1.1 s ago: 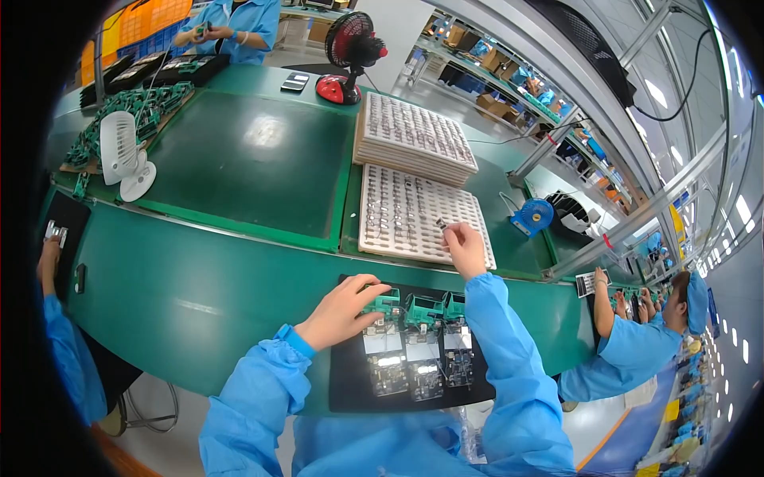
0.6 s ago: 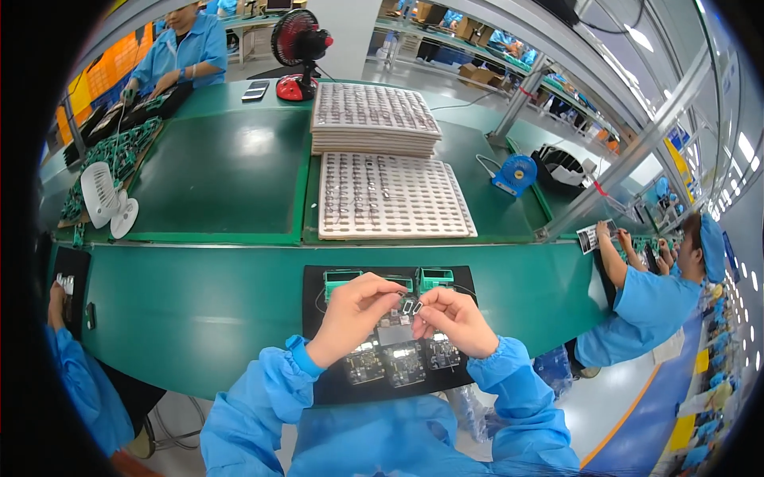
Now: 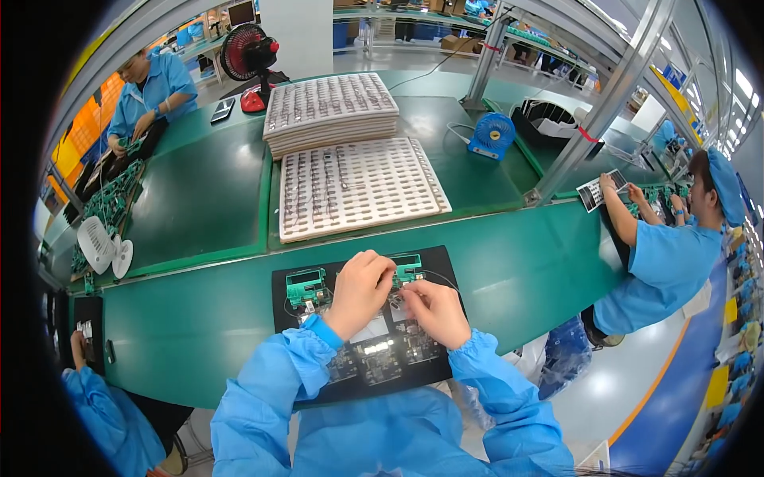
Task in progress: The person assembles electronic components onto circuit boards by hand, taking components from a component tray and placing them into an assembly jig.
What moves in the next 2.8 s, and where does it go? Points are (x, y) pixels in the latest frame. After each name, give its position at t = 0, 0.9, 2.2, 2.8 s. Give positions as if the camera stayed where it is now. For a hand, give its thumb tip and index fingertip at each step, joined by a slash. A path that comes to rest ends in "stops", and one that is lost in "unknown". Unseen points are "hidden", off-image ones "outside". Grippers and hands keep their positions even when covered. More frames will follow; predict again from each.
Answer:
small metal-and-black components: (398, 289) (401, 316) (353, 304) (334, 316)
left hand: (391, 275)/(391, 269) (380, 306)/(389, 285) (334, 309)/(348, 289) (321, 323)/(323, 308)
right hand: (406, 295)/(402, 293) (414, 309)/(406, 309) (361, 311)/(362, 306) (342, 322)/(342, 318)

